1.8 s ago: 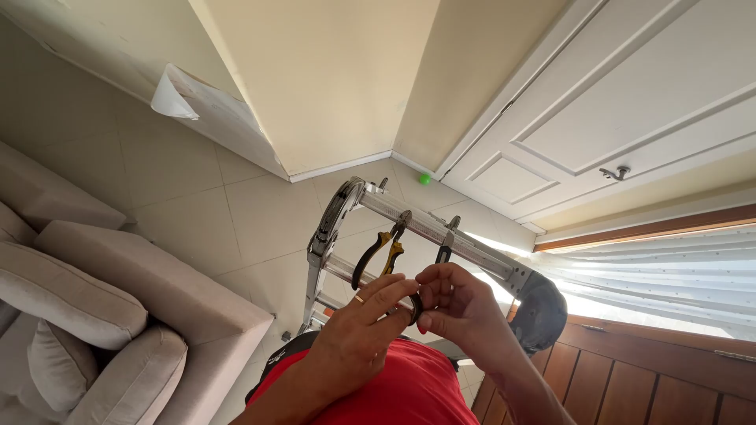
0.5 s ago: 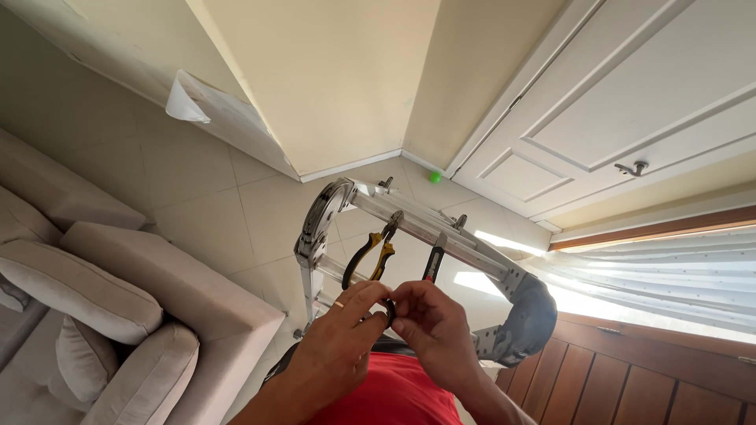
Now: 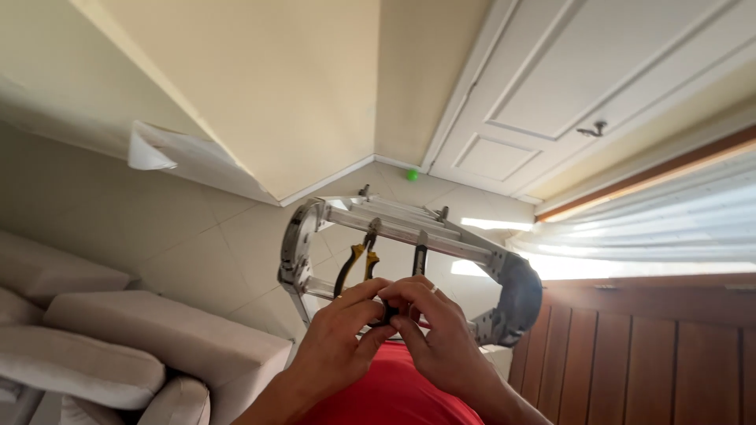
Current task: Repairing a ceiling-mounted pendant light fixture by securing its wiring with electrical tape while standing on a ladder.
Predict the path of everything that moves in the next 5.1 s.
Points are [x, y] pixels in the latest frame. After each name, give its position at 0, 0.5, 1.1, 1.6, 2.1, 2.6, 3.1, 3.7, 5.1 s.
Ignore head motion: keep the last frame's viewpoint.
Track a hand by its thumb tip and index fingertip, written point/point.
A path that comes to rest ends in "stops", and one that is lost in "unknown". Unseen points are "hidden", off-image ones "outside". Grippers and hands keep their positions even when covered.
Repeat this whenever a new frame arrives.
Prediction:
roll of black electrical tape: [385, 313] [375, 310] [380, 298] [386, 293] [385, 298] [392, 298] [390, 300] [396, 304] [390, 312]
left hand: [392, 324]/[394, 316] [377, 321]/[383, 327] [384, 308]/[395, 312] [390, 306]/[385, 321] [390, 310]/[393, 319] [389, 310]/[392, 313] [385, 314]/[394, 317] [393, 317]/[394, 317] [393, 327]/[396, 320]
right hand: [398, 315]/[384, 299] [383, 319]/[374, 295] [395, 301]/[383, 279] [399, 302]/[391, 273] [396, 303]/[403, 266] [400, 307]/[408, 271] [399, 309]/[390, 282] [405, 313]/[401, 275] [407, 315]/[417, 286]

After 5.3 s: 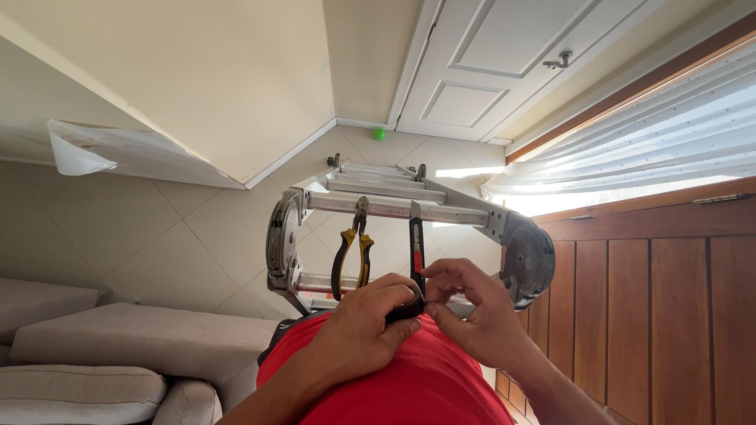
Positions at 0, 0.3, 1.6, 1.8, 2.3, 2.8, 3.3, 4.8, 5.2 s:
roll of black electrical tape: [406, 306] [412, 306] [400, 293] [401, 294] [409, 296] [421, 305] [385, 283] [359, 272] [359, 267]
black and red utility knife: [416, 248] [416, 248] [416, 248] [416, 248] [416, 248] [416, 248] [416, 248] [416, 263] [444, 292]
left hand: [416, 325]/[414, 314] [422, 324]/[419, 315] [410, 303]/[402, 296] [416, 309]/[406, 296] [406, 318]/[413, 316] [425, 345]/[418, 323] [399, 303]/[378, 288] [366, 308]/[394, 254] [370, 300]/[385, 242]
right hand: [428, 305]/[425, 276] [431, 300]/[433, 263] [424, 295]/[437, 245] [421, 291]/[433, 257] [443, 280]/[468, 262] [465, 272]/[487, 252] [480, 251]/[523, 245] [399, 269]/[426, 224] [449, 313]/[446, 270]

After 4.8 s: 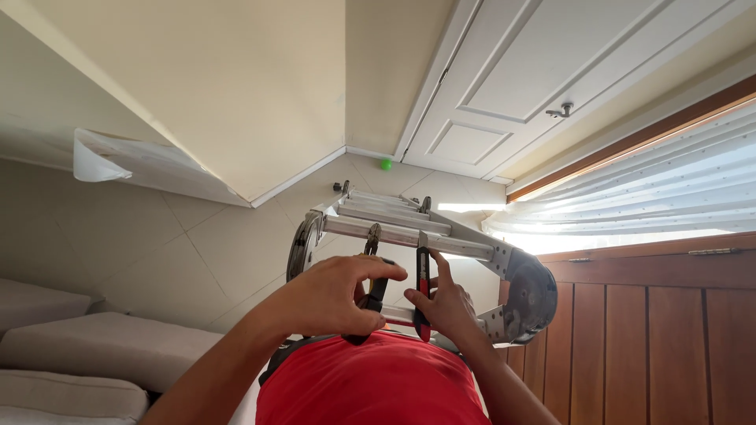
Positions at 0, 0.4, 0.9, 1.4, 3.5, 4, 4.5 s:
black and red utility knife: [423, 287] [451, 316] [409, 304] [435, 301] hidden hidden hidden
strip of black electrical tape: hidden hidden hidden [402, 236] hidden hidden outside
left hand: [380, 323]/[407, 275] [381, 317]/[397, 264] [380, 315]/[404, 266] [383, 302]/[413, 241] unknown
right hand: [406, 292]/[433, 251] [453, 338]/[452, 296] [420, 325]/[411, 288] [427, 292]/[438, 279] unknown

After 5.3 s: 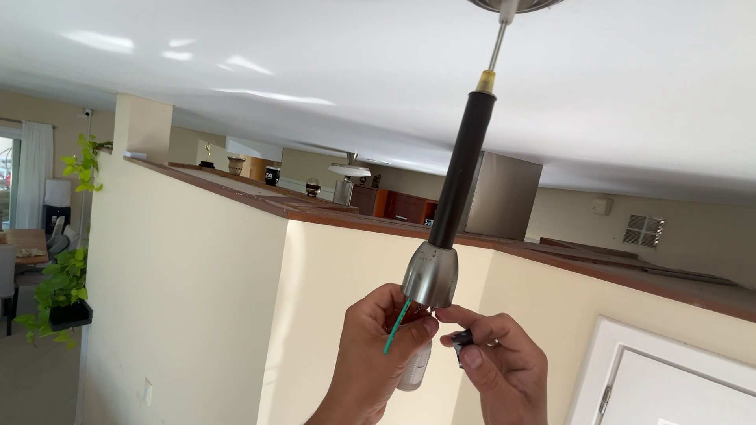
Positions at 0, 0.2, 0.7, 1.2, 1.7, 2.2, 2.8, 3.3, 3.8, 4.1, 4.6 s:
strip of black electrical tape: [462, 340] [448, 330] [450, 343] [438, 303] [431, 305] [435, 309] [429, 301] [437, 301] [443, 308] [442, 310] [436, 311]
black and steel pendant light fixture: [450, 213] [453, 196] [459, 190] [462, 192] [464, 192] [466, 194] [467, 199] [469, 207] [446, 206] [444, 204] [455, 207]
white bulb socket: [413, 362] [413, 347] [403, 343] [399, 337] [398, 340] [399, 343] [422, 358] [443, 364] [407, 358] [401, 357] [412, 365]
left hand: [433, 325]/[427, 315] [431, 309]/[419, 299] [411, 297]/[402, 292] [411, 305]/[403, 297] [408, 307]/[404, 297] [407, 305]/[411, 289] [409, 316]/[408, 286] [456, 348]/[425, 321] [425, 335]/[412, 305] [416, 329]/[407, 304] [425, 323]/[417, 311]
right hand: [468, 350]/[472, 352] [457, 334]/[457, 333] [455, 341]/[454, 334] [445, 313]/[450, 315] [441, 308]/[453, 318] [446, 311]/[460, 321] [438, 300]/[439, 305] [450, 306]/[454, 303] [460, 303]/[446, 303] [459, 306]/[442, 308] [444, 308]/[441, 307]

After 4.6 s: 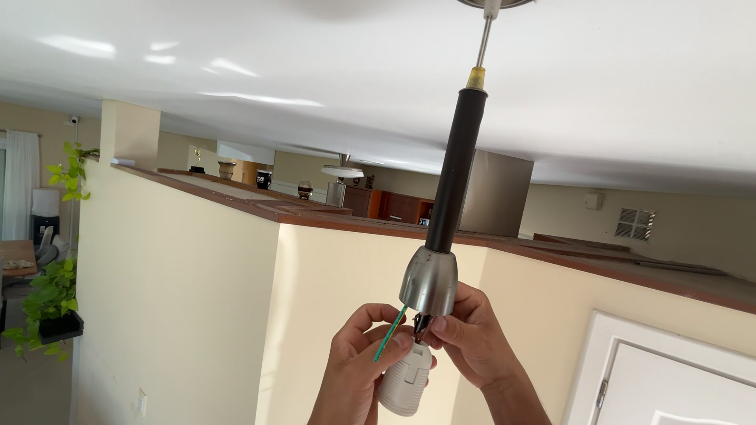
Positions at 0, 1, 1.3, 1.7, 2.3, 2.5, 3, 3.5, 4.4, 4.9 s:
strip of black electrical tape: [423, 322] [426, 326] [420, 327] [416, 321] [416, 313] [417, 311] [413, 313] [400, 318] [429, 332] [426, 338]
white bulb socket: [405, 379] [414, 391] [407, 388] [400, 382] [408, 368] [407, 364] [407, 367] [405, 377] [406, 373] [413, 377]
left hand: [411, 335]/[404, 323] [420, 335]/[414, 337] [403, 328]/[414, 326] [410, 316]/[407, 308] [406, 305]/[398, 312] [409, 303]/[407, 308] [405, 311]/[398, 301] [399, 322]/[403, 313] [393, 332]/[398, 301] [423, 325]/[427, 310]
right hand: [430, 319]/[429, 318] [419, 328]/[423, 321] [415, 326]/[421, 315] [415, 320]/[419, 320] [417, 309]/[432, 300] [423, 312]/[431, 322] [420, 313]/[415, 309] [415, 317]/[411, 310] [429, 317]/[423, 302] [439, 329]/[438, 312]

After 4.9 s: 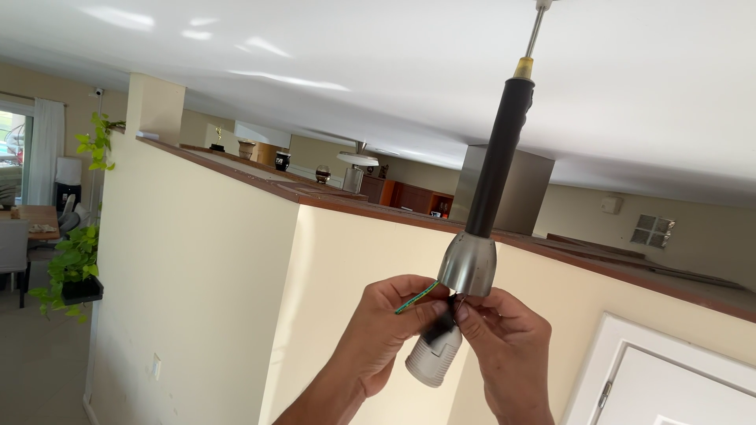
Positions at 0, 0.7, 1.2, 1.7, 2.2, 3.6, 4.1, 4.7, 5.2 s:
strip of black electrical tape: [446, 319] [458, 306] [476, 309] [460, 303] [451, 301] [436, 308] [438, 310] [438, 308] [429, 298]
black and steel pendant light fixture: [487, 201] [491, 200] [496, 201] [491, 198] [484, 198] [466, 194] stops
white bulb socket: [433, 353] [436, 355] [442, 361] [429, 358] [424, 357] [399, 349] stops
left hand: [446, 305]/[449, 292] [459, 303]/[467, 298] [450, 313]/[465, 309] [451, 306]/[463, 305] [444, 308]/[447, 300] [427, 290]/[424, 293] [426, 290]/[425, 290] [420, 308]/[421, 286] [420, 304]/[416, 295]
right hand: [460, 311]/[459, 295] [468, 315]/[465, 295] [475, 319]/[474, 295] [457, 320]/[465, 305] [459, 310]/[449, 295] [456, 301]/[433, 298] [459, 318]/[446, 304] [456, 309]/[460, 296] [464, 327]/[466, 326]

